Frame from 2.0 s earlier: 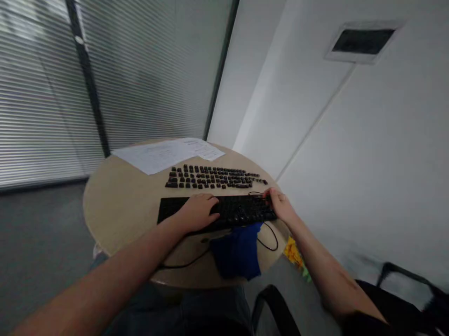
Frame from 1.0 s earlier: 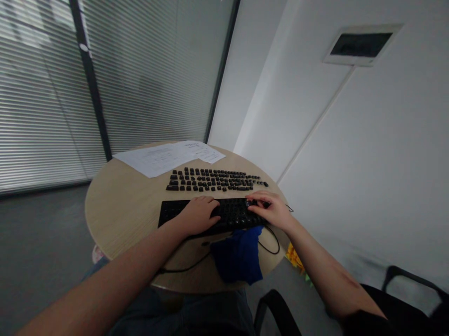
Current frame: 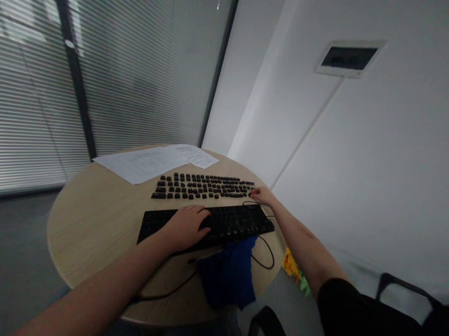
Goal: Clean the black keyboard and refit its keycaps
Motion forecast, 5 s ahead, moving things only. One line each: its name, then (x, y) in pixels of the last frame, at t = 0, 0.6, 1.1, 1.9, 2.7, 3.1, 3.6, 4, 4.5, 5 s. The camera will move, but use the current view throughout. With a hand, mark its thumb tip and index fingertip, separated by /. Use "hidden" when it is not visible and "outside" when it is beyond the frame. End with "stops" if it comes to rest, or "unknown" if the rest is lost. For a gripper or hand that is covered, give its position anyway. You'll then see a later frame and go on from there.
wire keycap puller: (257, 191) (263, 187) (276, 210) (272, 211) (274, 211) (271, 211) (272, 212) (275, 209) stops
right hand: (251, 197)/(250, 195) (258, 185)/(256, 186) (274, 197)/(276, 209) (264, 201)/(271, 211) (270, 200)/(273, 211) (265, 202)/(270, 212) (268, 207)/(269, 215) (267, 209)/(266, 216) (273, 206)/(272, 214) (271, 205)/(270, 214)

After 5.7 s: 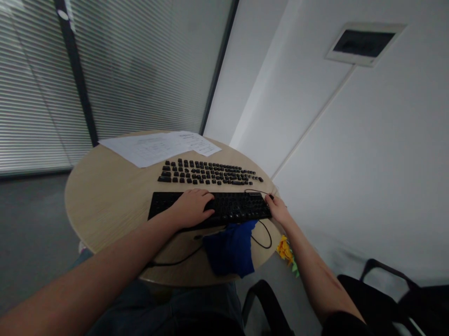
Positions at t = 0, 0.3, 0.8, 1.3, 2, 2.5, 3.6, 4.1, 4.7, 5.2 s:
wire keycap puller: (272, 197) (274, 199) (279, 198) (273, 195) (272, 200) (274, 201) hidden (278, 200) (221, 203) (216, 200)
black keycap: hidden hidden hidden hidden hidden hidden hidden (270, 200) (219, 197) (211, 193)
left hand: (213, 211)/(213, 202) (213, 211)/(213, 201) (213, 211)/(213, 201) (213, 211)/(213, 202) (213, 210)/(213, 201) (212, 211)/(213, 201) (213, 211)/(212, 202) (212, 210)/(213, 200) (213, 198)/(215, 197) (211, 198)/(212, 195)

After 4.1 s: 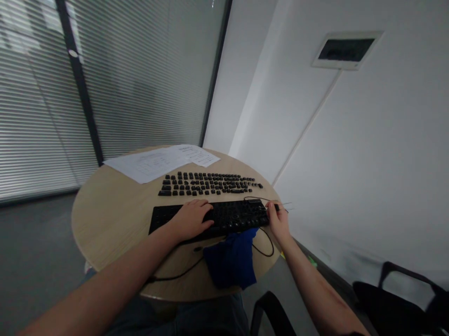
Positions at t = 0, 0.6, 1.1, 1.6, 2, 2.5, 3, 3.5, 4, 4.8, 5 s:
wire keycap puller: (276, 206) (220, 213) (215, 210) (212, 209) (222, 204) (218, 210) (264, 188) (261, 188) (275, 187) (278, 208) (278, 207)
black keycap: (267, 207) (217, 207) (209, 204) (208, 201) (211, 204) (214, 209) (259, 189) (254, 190) stops
left hand: (212, 220)/(213, 210) (211, 209)/(214, 208) (209, 209)/(211, 205) (207, 208)/(207, 200) (208, 209)/(208, 199) (215, 215)/(215, 204) (212, 213)/(213, 214) (212, 216)/(213, 219) (212, 216)/(213, 220) (216, 224)/(215, 217) (217, 225)/(215, 216)
right hand: (266, 202)/(262, 207) (223, 214)/(217, 216) (218, 219)/(211, 220) (218, 218)/(211, 217) (226, 209)/(220, 207) (215, 217)/(213, 213) (258, 191)/(258, 190) (255, 192)/(255, 191) (275, 177)/(268, 182) (275, 204)/(279, 208) (275, 202)/(278, 208)

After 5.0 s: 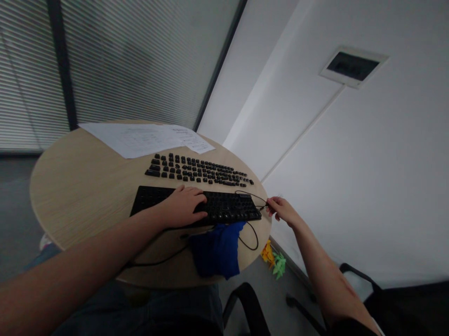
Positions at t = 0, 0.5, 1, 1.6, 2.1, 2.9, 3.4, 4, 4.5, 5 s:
wire keycap puller: (267, 205) (266, 205) (266, 206) (267, 206) (269, 207) (280, 200) (229, 195) (228, 199) (219, 193) (217, 199)
long black keycap: hidden hidden (257, 214) (257, 214) (258, 213) (268, 202) (217, 195) (212, 194) (206, 191) (208, 195)
left hand: (205, 214)/(204, 205) (206, 216)/(204, 206) (207, 216)/(205, 205) (208, 220)/(209, 203) (208, 220)/(208, 205) (207, 220)/(208, 204) (209, 203)/(213, 189) (203, 193)/(206, 193) (203, 192)/(208, 185) (204, 194)/(209, 187)
right hand: (265, 200)/(267, 206) (266, 199)/(266, 205) (263, 200)/(264, 206) (265, 199)/(266, 207) (271, 200)/(269, 207) (284, 191)/(282, 197) (231, 195)/(227, 200) (227, 197)/(221, 202) (224, 195)/(216, 191) (210, 202)/(210, 196)

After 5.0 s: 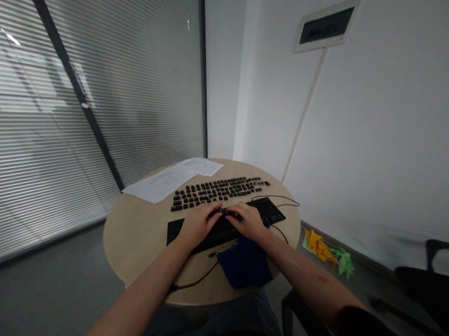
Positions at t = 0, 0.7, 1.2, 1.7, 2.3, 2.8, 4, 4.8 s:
wire keycap puller: (232, 213) hidden hidden (284, 164) (195, 207) (181, 238) (179, 248) (181, 244)
long black keycap: (224, 211) (269, 188) (267, 188) (268, 193) stops
left hand: (219, 212)/(222, 204) (220, 213)/(221, 217) (220, 214)/(222, 218) (212, 208)/(213, 212) (161, 233)/(165, 237) (161, 265)/(169, 249) (167, 266)/(171, 255) (168, 261)/(169, 254)
right hand: (226, 217)/(226, 212) (272, 189)/(275, 190) (267, 191)/(271, 192) (284, 158)/(275, 165) (184, 209)/(185, 213) (178, 230)/(182, 237) (174, 243)/(176, 248) (181, 230)/(184, 238)

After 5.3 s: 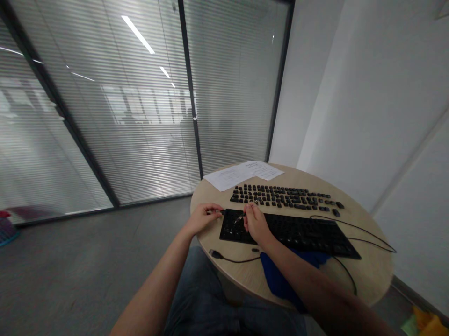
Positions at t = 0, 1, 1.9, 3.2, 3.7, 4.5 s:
wire keycap puller: (243, 216) (256, 202) (238, 227) stops
black keycap: (222, 212) hidden (234, 206) stops
right hand: (245, 203)/(245, 213) (261, 195)/(258, 201) (237, 218)/(240, 224) (237, 220)/(239, 225) (236, 220)/(240, 225) (232, 225)/(238, 235)

